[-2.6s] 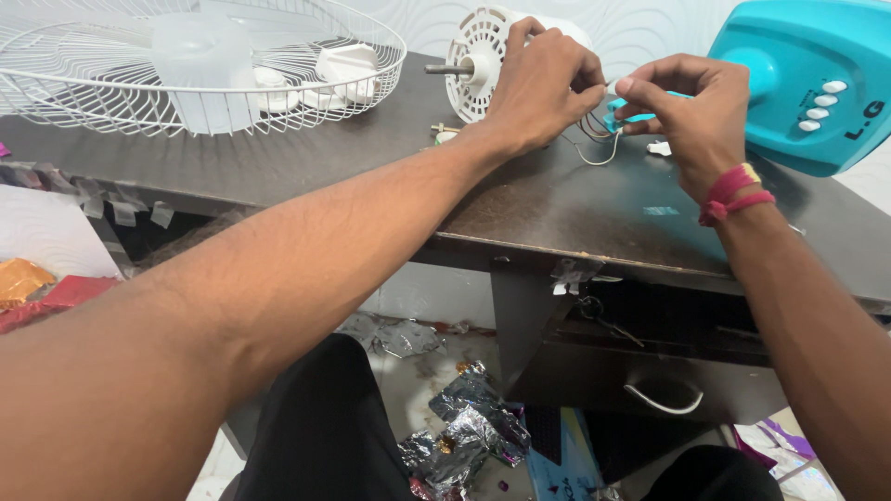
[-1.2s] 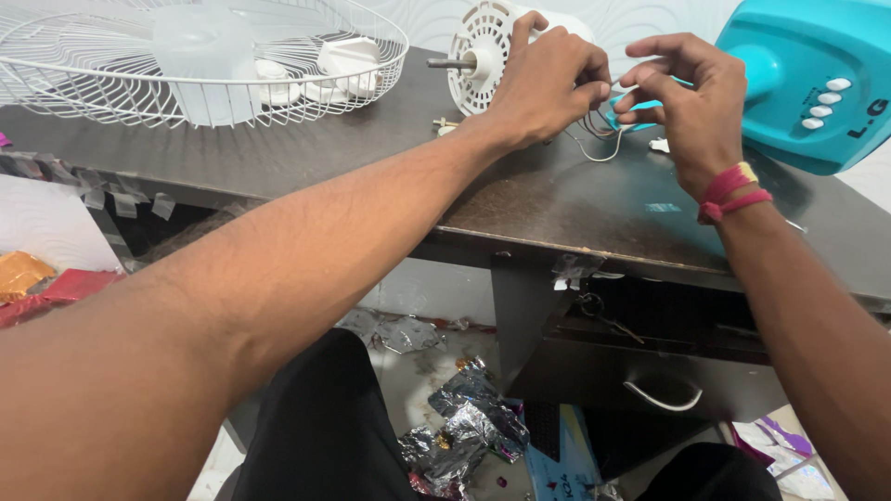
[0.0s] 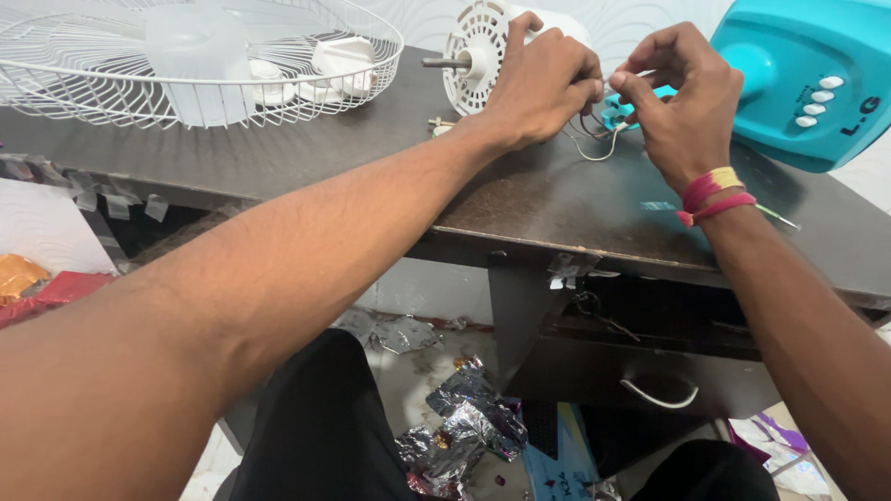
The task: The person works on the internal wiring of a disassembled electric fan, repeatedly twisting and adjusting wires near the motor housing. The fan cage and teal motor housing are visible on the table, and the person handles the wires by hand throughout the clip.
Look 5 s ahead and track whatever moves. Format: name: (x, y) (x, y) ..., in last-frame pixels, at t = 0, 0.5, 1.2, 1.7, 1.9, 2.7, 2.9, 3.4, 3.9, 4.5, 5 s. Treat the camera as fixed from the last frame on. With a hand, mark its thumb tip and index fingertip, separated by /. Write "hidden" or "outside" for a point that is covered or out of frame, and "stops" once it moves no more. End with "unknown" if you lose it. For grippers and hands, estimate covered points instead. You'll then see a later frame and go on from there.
bundle of thin fan wires: (593, 128) (595, 130) (592, 133) (581, 118) (581, 118) (581, 118) (581, 118) (566, 112) (591, 107) (592, 113) (593, 119)
left hand: (600, 85)/(591, 102) (602, 87)/(589, 105) (580, 85)/(599, 61) (526, 20)/(519, 10) (519, 22)/(517, 1) (539, 49)/(552, 25) (533, 46)/(549, 34) (544, 46)/(547, 53) (611, 121)/(589, 83) (598, 79)/(590, 71) (592, 88)/(593, 84)
right hand: (622, 76)/(637, 60) (615, 78)/(617, 76) (672, 40)/(647, 48) (677, 52)/(667, 52) (653, 59)/(646, 59) (625, 67)/(613, 76) (651, 51)/(636, 76) (569, 153)/(573, 134) (613, 83)/(606, 94) (628, 99)/(615, 75) (628, 110)/(616, 77)

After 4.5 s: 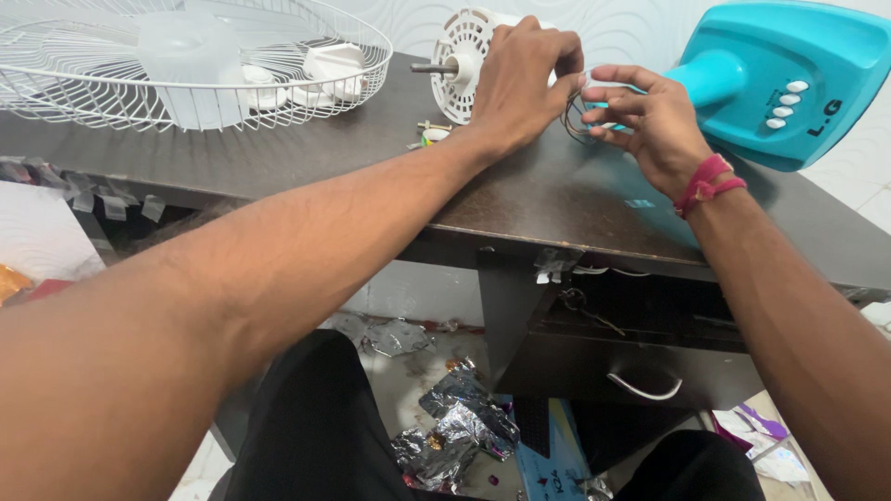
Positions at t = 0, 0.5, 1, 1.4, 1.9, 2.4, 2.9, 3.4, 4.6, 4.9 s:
bundle of thin fan wires: (574, 114) (575, 119) (576, 124) (578, 126) (580, 126) (580, 134) stops
left hand: (579, 81)/(571, 73) (573, 90)/(574, 86) (557, 145)/(567, 136) (555, 150)/(564, 142) (548, 136)/(558, 139) (567, 112)/(566, 118) (564, 114)/(564, 116) (565, 113)/(562, 113) (562, 118)/(562, 123) (564, 117)/(564, 122)
right hand: (608, 100)/(596, 78) (608, 111)/(596, 80) (612, 115)/(592, 95) (590, 99)/(588, 92) (572, 69)/(570, 60) (647, 144)/(635, 130) (655, 203)/(652, 198) (670, 204)/(656, 197) (642, 193)/(640, 199) (633, 208)/(645, 216)

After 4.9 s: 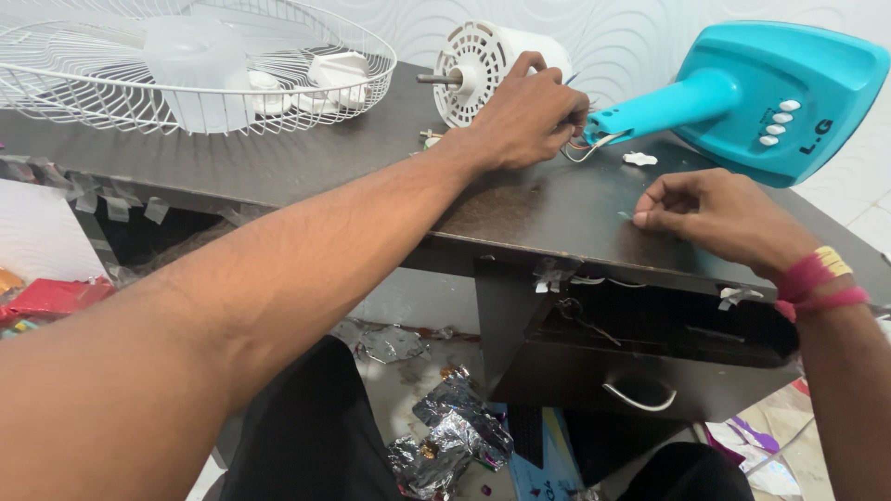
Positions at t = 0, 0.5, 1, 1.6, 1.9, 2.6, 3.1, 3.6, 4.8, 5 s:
small piece of clear tape: (628, 216) (643, 165) (620, 135) (593, 98) (598, 97) (593, 101) (591, 102) (593, 101) (602, 102) hidden
left hand: (569, 127)/(569, 132) (572, 146)/(572, 135) (569, 130)/(559, 119) (583, 93)/(583, 96) (587, 90)/(589, 89) (596, 96)/(594, 93) (592, 89)/(590, 89) stops
right hand: (636, 218)/(647, 226) (675, 150)/(668, 160) (636, 100)/(628, 107) (611, 90)/(605, 98) (611, 94)/(607, 100) (610, 106)/(602, 103) (611, 109)/(607, 88) (614, 106)/(600, 109) (621, 98)/(620, 106) (625, 99)/(627, 100)

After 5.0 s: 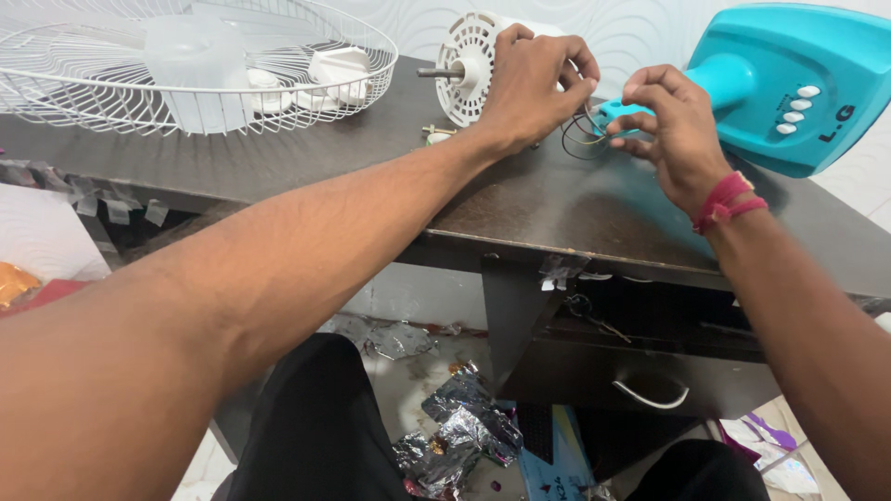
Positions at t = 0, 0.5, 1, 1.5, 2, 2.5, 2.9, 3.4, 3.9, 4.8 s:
left hand: (591, 82)/(592, 80) (595, 87)/(594, 84) (588, 108)/(597, 26) (580, 111)/(593, 47) (584, 104)/(578, 97) (581, 79)/(575, 77) (582, 79)/(580, 76) (584, 82)/(582, 79) (589, 84)/(588, 79) (581, 72)/(576, 67)
right hand: (631, 90)/(633, 91) (606, 91)/(605, 88) (646, 73)/(651, 63) (602, 94)/(644, 60) (621, 84)/(672, 54) (615, 67)/(653, 38) (633, 49)/(650, 44) (612, 69)/(642, 54) (611, 69)/(643, 51) (618, 62)/(608, 65)

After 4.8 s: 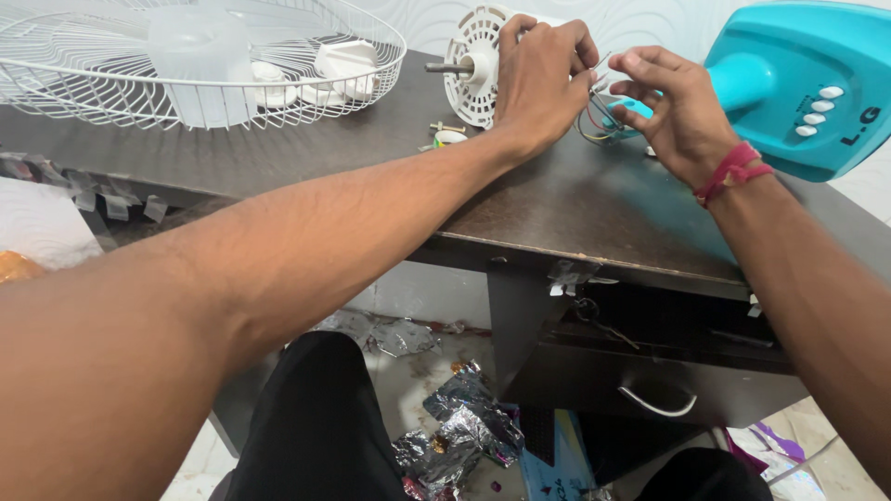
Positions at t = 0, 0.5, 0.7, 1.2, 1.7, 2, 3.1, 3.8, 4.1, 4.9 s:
left hand: (593, 70)/(588, 65) (593, 72)/(589, 68) (596, 75)/(591, 73) (593, 80)/(588, 77) (594, 81)/(598, 81) (590, 83)/(598, 82) (599, 91)/(598, 78) (603, 79)/(600, 80) (600, 76)/(599, 77) (601, 75)/(596, 73)
right hand: (631, 60)/(621, 63) (613, 71)/(607, 73) (608, 73)/(606, 74) (614, 68)/(640, 85) (608, 82)/(613, 73) (614, 80)/(610, 70) (618, 77)/(620, 60) (625, 80)/(642, 36) (713, 12)/(640, 88) (629, 63)/(619, 81)

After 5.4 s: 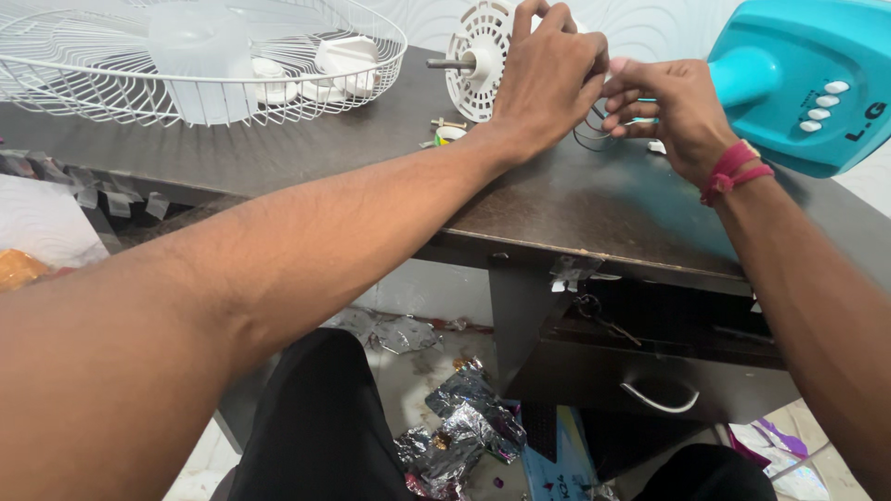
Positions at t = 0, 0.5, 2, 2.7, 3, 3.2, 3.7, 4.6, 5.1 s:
right hand: (621, 66)/(612, 93) (611, 76)/(618, 83) (620, 68)/(616, 76) (631, 68)/(635, 49) (652, 32)/(622, 88) (625, 56)/(616, 84) (621, 70)/(624, 76) (624, 57)/(617, 81) (618, 59)/(616, 63)

